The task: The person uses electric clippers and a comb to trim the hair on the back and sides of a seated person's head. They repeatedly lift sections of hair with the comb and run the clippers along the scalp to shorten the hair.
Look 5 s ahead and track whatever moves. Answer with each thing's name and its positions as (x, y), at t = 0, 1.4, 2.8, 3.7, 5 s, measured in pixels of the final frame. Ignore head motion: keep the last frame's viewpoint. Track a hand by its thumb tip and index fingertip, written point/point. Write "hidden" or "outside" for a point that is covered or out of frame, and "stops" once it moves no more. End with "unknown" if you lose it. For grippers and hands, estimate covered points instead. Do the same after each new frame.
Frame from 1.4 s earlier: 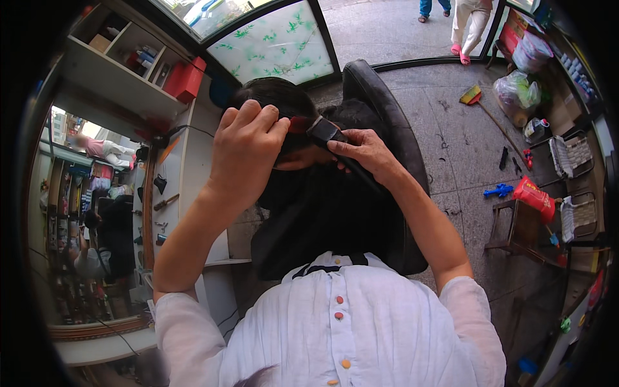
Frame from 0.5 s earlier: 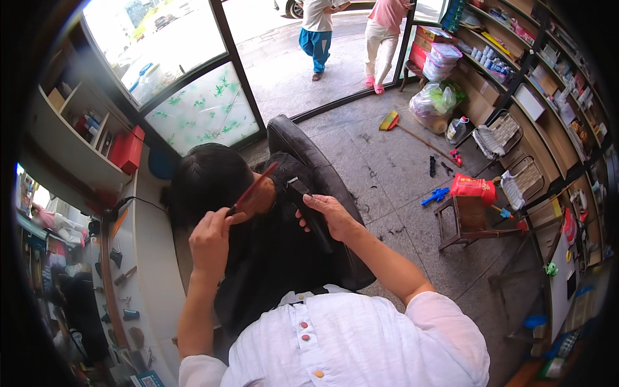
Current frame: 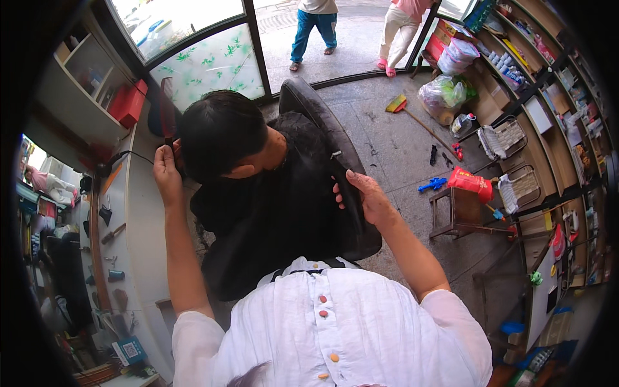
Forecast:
black electric hair clippers: (348, 189) (344, 229) (298, 160) (285, 158) (291, 158)
red comb with black handle: (167, 121) (229, 113) (272, 186) (269, 189) (263, 207)
left hand: (164, 143)/(176, 143) (201, 136)/(199, 129) (250, 187)/(251, 180) (250, 192)/(249, 186) (238, 205)/(238, 194)
right hand: (349, 172)/(339, 180) (351, 206)/(335, 210) (295, 167)/(299, 143) (287, 164)/(286, 141) (291, 167)/(288, 143)

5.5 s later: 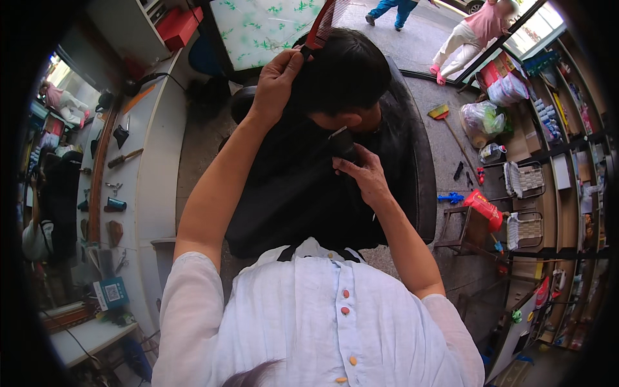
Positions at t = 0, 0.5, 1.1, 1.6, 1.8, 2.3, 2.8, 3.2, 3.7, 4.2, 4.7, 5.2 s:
black electric hair clippers: (348, 153) (347, 157) (339, 165) (322, 164) (322, 161) (318, 159) (343, 181) (383, 193) (392, 152) (382, 124) (377, 124) (376, 122)
red comb with black handle: (317, 34) (330, 33) (346, 31) (352, 30) (350, 31) (350, 30) (328, 23) (352, 103) (342, 119) (347, 121) (348, 117) (353, 116)
right hand: (334, 161)/(336, 151) (336, 146)/(336, 142) (329, 149)/(330, 148) (328, 137)/(321, 140) (330, 133)/(324, 136) (327, 136)/(322, 137) (353, 155)/(339, 161) (397, 167)/(378, 168) (392, 142)/(385, 140) (379, 136)/(380, 115) (375, 134)/(376, 116) (373, 134)/(376, 111)

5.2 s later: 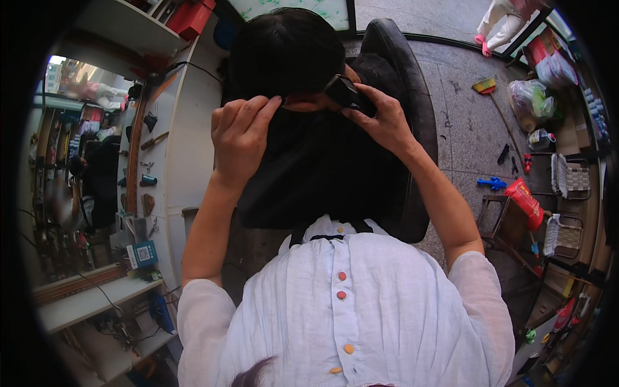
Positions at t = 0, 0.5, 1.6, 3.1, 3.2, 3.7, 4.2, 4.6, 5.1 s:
black electric hair clippers: (352, 98) (359, 100) (345, 99) (354, 90) (353, 90) (338, 112) (384, 134) (379, 135) (362, 109)
red comb with black handle: (304, 98) (294, 100) (297, 105) (290, 83) (290, 83) (292, 42) (292, 93) (302, 109) (284, 102)
left hand: (268, 111)/(276, 99) (257, 115)/(260, 100) (265, 116)/(269, 102) (257, 96)/(265, 80) (257, 95)/(265, 80) (253, 71)/(253, 54) (256, 107)/(253, 95) (267, 118)/(268, 104) (255, 111)/(253, 99)
right hand: (346, 111)/(353, 84) (351, 113)/(359, 90) (340, 115)/(348, 88) (347, 106)/(354, 84) (345, 106)/(352, 83) (333, 126)/(341, 98) (374, 131)/(376, 129) (370, 134)/(372, 132) (350, 122)/(366, 100)

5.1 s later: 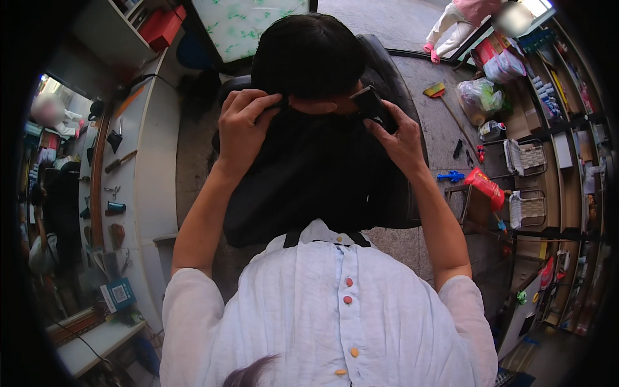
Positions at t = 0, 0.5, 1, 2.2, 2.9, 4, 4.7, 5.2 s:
black electric hair clippers: (375, 110) (367, 106) (325, 121) (481, 186) (493, 165) (458, 101) (461, 87) (442, 90)
red comb with black handle: (309, 101) (312, 98) (317, 74) hidden (249, 26) (226, 11) (195, 43) (192, 46)
left hand: (274, 109)/(278, 95) (275, 101)/(282, 95) (272, 93)/(275, 79) (230, 23)/(235, 28) (247, 19)/(249, 27) (231, 41)/(233, 48) (197, 65)/(200, 71) (198, 70)/(196, 74)
right hand: (367, 121)/(376, 103) (360, 119)/(373, 94) (320, 135)/(333, 107) (487, 172)/(478, 172) (499, 151)/(490, 153) (455, 93)/(448, 101) (457, 77)/(452, 84) (438, 80)/(431, 88)

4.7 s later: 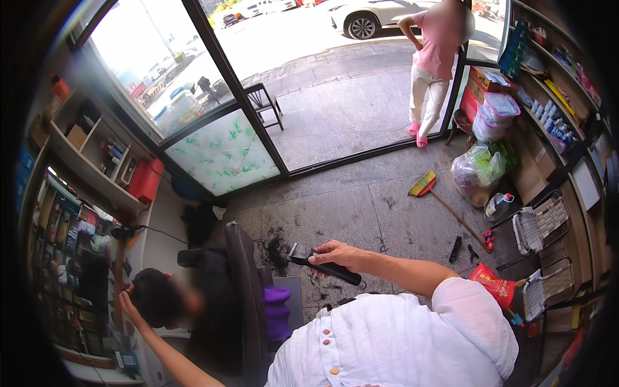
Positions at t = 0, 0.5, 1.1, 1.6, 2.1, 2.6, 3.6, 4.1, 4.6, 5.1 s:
black electric hair clippers: (324, 265) (286, 283) (237, 317) (231, 311) (209, 304) (204, 302) (191, 308) (200, 302) (193, 305) (200, 302)
red comb with black handle: (120, 274) (120, 275) (126, 304) (188, 321) (170, 327) (168, 326) (166, 321) (166, 324) (163, 320) (168, 323)
left hand: (121, 291)/(128, 287) (123, 292)/(128, 287) (134, 321)/(131, 313) (184, 336)/(179, 330) (165, 340)/(160, 332) (161, 336)/(157, 329) stops
right hand: (309, 259)/(311, 265) (270, 278)/(273, 283) (222, 315)/(226, 316) (219, 306)/(224, 308) (210, 313)/(208, 302) (205, 311)/(200, 294) (197, 317)/(186, 300) (202, 312)/(197, 295) (197, 315)/(191, 298) (199, 311)/(200, 296)

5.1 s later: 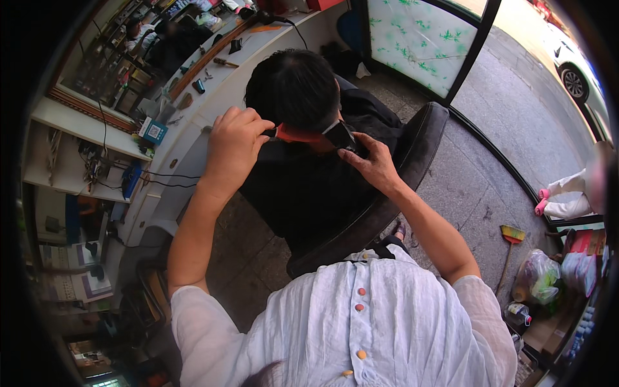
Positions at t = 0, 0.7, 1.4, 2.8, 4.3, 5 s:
black electric hair clippers: (346, 142) (337, 132) (349, 133) (348, 123) (334, 106) (341, 99)
red comb with black handle: (293, 134) (304, 118) (301, 111) (309, 101) (314, 103) (313, 85)
left hand: (263, 138)/(269, 124) (277, 123)/(286, 111) (272, 116)/(277, 99) (280, 109)/(286, 92) (294, 108)/(296, 94) (294, 93)/(297, 78)
right hand: (340, 152)/(348, 136) (333, 145)/(339, 129) (345, 139)/(346, 133) (345, 130)/(344, 125) (334, 112)/(331, 108) (339, 103)/(336, 103)

